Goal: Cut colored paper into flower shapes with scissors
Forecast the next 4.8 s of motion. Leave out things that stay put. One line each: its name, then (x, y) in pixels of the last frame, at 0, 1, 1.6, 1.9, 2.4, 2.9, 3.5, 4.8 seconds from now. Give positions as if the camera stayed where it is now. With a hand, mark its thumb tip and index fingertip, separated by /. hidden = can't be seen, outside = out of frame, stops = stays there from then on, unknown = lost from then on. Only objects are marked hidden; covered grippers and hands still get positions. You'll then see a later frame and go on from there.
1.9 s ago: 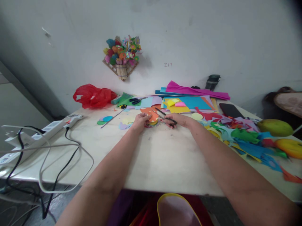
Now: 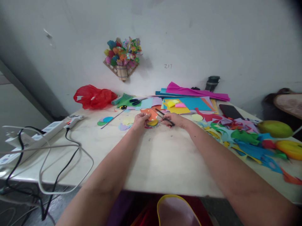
black-handled scissors: (164, 119) (164, 118) (161, 115) (161, 114) (159, 114) (160, 114) (165, 115) (159, 117)
left hand: (153, 114)/(148, 117) (152, 112)/(147, 116) (154, 109)/(147, 114) (153, 108)/(147, 115) (152, 107)/(148, 116) (153, 108)/(149, 116) (157, 114)/(151, 119) (151, 109)/(145, 116)
right hand: (160, 124)/(162, 122) (159, 122)/(160, 120) (156, 118)/(161, 120) (155, 117)/(160, 120) (155, 115)/(158, 119) (155, 116)/(158, 119) (162, 116)/(165, 115) (154, 119)/(158, 123)

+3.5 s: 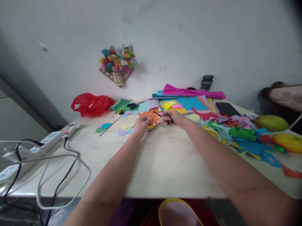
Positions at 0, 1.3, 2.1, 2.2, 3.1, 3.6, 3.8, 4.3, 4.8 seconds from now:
black-handled scissors: (163, 117) (156, 120) stops
orange paper flower: (152, 119) (147, 116) stops
left hand: (155, 117)/(149, 122) (148, 112)/(143, 120) (147, 113)/(143, 119) stops
right hand: (160, 118)/(163, 117) (151, 122)/(156, 125) stops

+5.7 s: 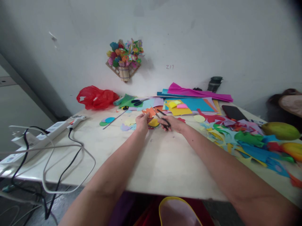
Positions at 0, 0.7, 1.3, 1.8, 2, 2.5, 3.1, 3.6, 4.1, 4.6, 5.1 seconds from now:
black-handled scissors: (161, 119) (161, 119) (161, 120) (161, 120) (161, 120) (161, 120) (157, 122) stops
right hand: (156, 121)/(161, 124) (155, 121)/(162, 124) (156, 121)/(162, 124) (157, 122)/(161, 124) (157, 122)/(162, 124) (156, 120)/(159, 124) (152, 121)/(155, 125) (150, 122)/(154, 125) stops

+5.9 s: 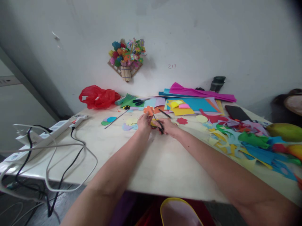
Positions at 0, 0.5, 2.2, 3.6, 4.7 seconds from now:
right hand: (149, 122)/(155, 125) (149, 123)/(155, 125) (149, 121)/(154, 125) (157, 125)/(163, 127) (159, 131)/(163, 129)

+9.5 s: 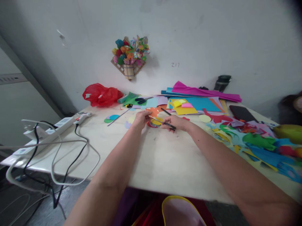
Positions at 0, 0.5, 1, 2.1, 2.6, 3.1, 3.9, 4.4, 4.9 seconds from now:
orange paper flower: (153, 113) (152, 112) (152, 112) (152, 112) (152, 112) (152, 112) (151, 111) (153, 110) (160, 111)
left hand: (152, 112)/(149, 113) (151, 112)/(147, 113) (150, 112)/(147, 113) (151, 113)/(148, 113) (151, 113)/(147, 113) (150, 113)/(147, 113) (150, 111)/(146, 112) (153, 109)/(148, 112) (160, 110)/(155, 114)
right hand: (158, 129)/(162, 127) (160, 130)/(166, 128) (163, 129)/(167, 127) (162, 129)/(165, 127) (162, 128)/(165, 126) (161, 129)/(165, 126) (162, 132)/(165, 128) (162, 132)/(164, 129) (162, 124)/(160, 124)

